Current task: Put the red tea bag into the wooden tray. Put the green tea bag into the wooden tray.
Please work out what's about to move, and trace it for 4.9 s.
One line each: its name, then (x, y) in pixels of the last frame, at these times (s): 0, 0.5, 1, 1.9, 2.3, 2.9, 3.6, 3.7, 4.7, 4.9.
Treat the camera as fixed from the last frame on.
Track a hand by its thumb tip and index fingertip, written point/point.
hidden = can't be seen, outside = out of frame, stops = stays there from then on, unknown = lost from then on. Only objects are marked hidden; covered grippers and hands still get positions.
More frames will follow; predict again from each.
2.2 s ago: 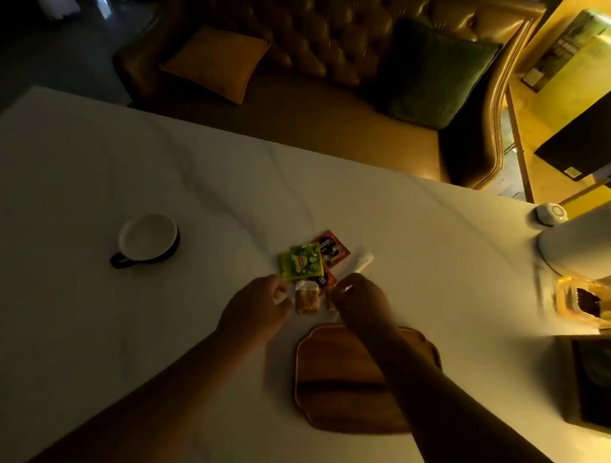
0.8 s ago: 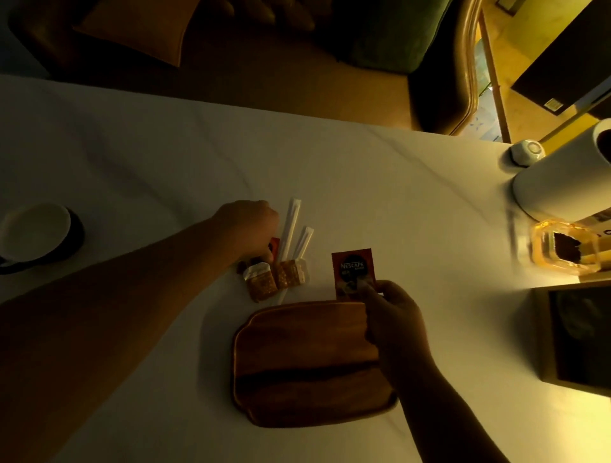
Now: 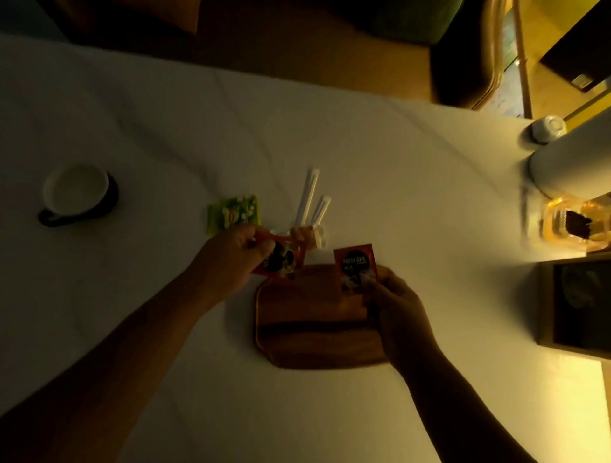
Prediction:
red Nescafe sachet: (356, 268) (313, 304) (320, 291) (320, 285) (321, 291) stops
red Nescafe sachet: (280, 256) (286, 308) (287, 293) (290, 288) (286, 291) stops
green Lipton tea bag: (232, 216) (232, 216) (232, 216) (232, 216) (228, 216) (215, 219) (288, 340) (289, 343) (288, 349) (287, 349)
green Lipton tea bag: (238, 213) (238, 213) (238, 213) (238, 213) (238, 213) (226, 214) (347, 318) (345, 332) (324, 336) (325, 335)
left hand: (271, 242)/(273, 244) (282, 312)/(275, 287) (289, 337)/(287, 305) (292, 317)/(290, 295) (233, 234)/(213, 209) (228, 224)/(212, 221) (286, 332)/(280, 330) (290, 337)/(279, 340) (285, 366)/(288, 342) (284, 365)/(288, 341)
right hand: (364, 277)/(356, 278) (327, 311)/(339, 306) (321, 341)/(314, 303) (324, 331)/(314, 294) (271, 227)/(277, 217) (250, 210)/(248, 215) (365, 317)/(360, 314) (360, 329)/(358, 329) (330, 383)/(318, 350) (329, 385)/(317, 352)

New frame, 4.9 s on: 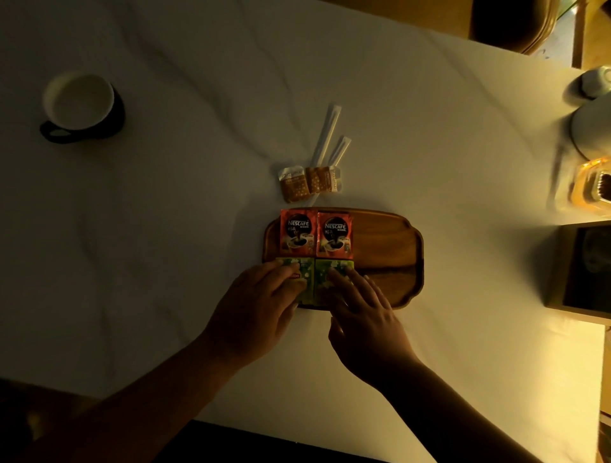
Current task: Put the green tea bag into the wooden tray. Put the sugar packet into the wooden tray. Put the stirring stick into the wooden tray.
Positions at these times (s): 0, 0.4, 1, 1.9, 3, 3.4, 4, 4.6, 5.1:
brown sugar packet: (293, 183) (293, 183) (293, 183) (301, 175) (356, 263) (367, 281) (361, 285) stops
brown sugar packet: (324, 179) (324, 179) (324, 179) (332, 168) (367, 235) stops
white wrapped stirring stick: (326, 136) (326, 136) (326, 136) (326, 136) (326, 136) (326, 136) (326, 136) (329, 127) (308, 122)
left hand: (291, 301)/(296, 280) (296, 286)/(296, 263) (298, 262)/(299, 236) (313, 177)/(296, 175) (358, 253)/(358, 261) (368, 267)/(356, 282) (370, 271)/(343, 272) (317, 143)/(307, 144) (294, 146)/(287, 147)
right hand: (333, 323)/(324, 292) (334, 301)/(329, 264) (330, 275)/(330, 241) (337, 166)/(349, 170) (375, 261)/(374, 267) (374, 277)/(379, 287) (369, 281)/(368, 284) (324, 163)/(337, 168) (350, 167)/(355, 166)

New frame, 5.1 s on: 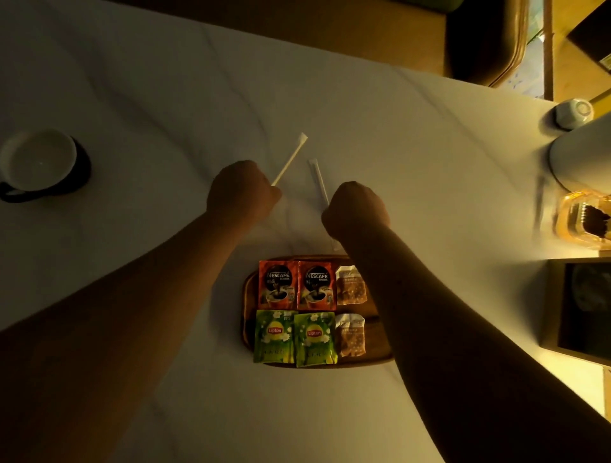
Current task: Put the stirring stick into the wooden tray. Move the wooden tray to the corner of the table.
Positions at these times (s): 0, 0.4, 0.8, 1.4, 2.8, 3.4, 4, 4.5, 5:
white wrapped stirring stick: (285, 166) (264, 187) (277, 194) (364, 290) (499, 409) stops
white wrapped stirring stick: (325, 198) (324, 190) (312, 204) (393, 281) (499, 420) stops
wooden tray: (325, 311) (325, 311) (325, 311) (325, 311) (325, 311) (327, 308) (450, 340) (475, 345) (469, 344)
left hand: (271, 192)/(265, 192) (280, 199)/(272, 207) (286, 201)/(271, 209) (366, 292)/(364, 301) (371, 319)/(360, 287) (244, 300)/(238, 297) (455, 251)/(451, 243) (521, 270)/(515, 262) (517, 271)/(509, 263)
right hand: (331, 210)/(336, 211) (333, 207)/(336, 203) (332, 213)/(333, 209) (395, 290)/(398, 299) (404, 326)/(401, 297) (410, 306)/(408, 305) (492, 436)/(481, 438) (493, 444)/(478, 445) (494, 442)/(480, 446)

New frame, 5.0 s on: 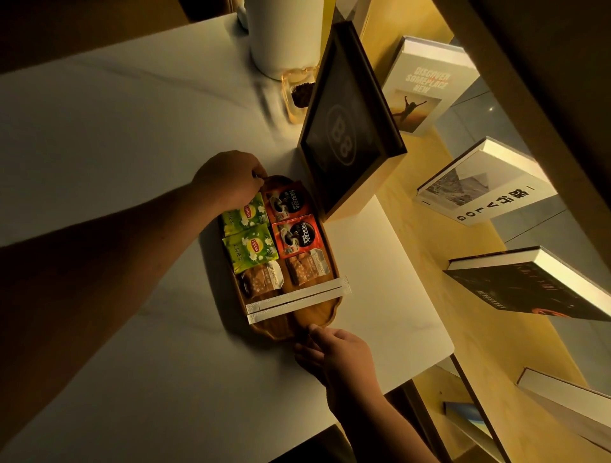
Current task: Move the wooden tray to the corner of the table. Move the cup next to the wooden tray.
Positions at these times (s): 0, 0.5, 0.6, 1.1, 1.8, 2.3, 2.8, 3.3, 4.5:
dark cup with white interior: outside outside outside outside outside (122, 341) (321, 360) (328, 351) (331, 350)
left hand: (260, 176)/(259, 172) (166, 254)/(155, 235) (120, 309)/(106, 282) outside outside (60, 417)/(37, 371) (225, 316)/(206, 275) stops
right hand: (312, 326)/(305, 336) (281, 324)/(281, 327) (214, 333)/(217, 327) outside outside (29, 427)/(5, 436) (264, 413)/(254, 399) (280, 389)/(269, 379) (286, 386)/(283, 386)

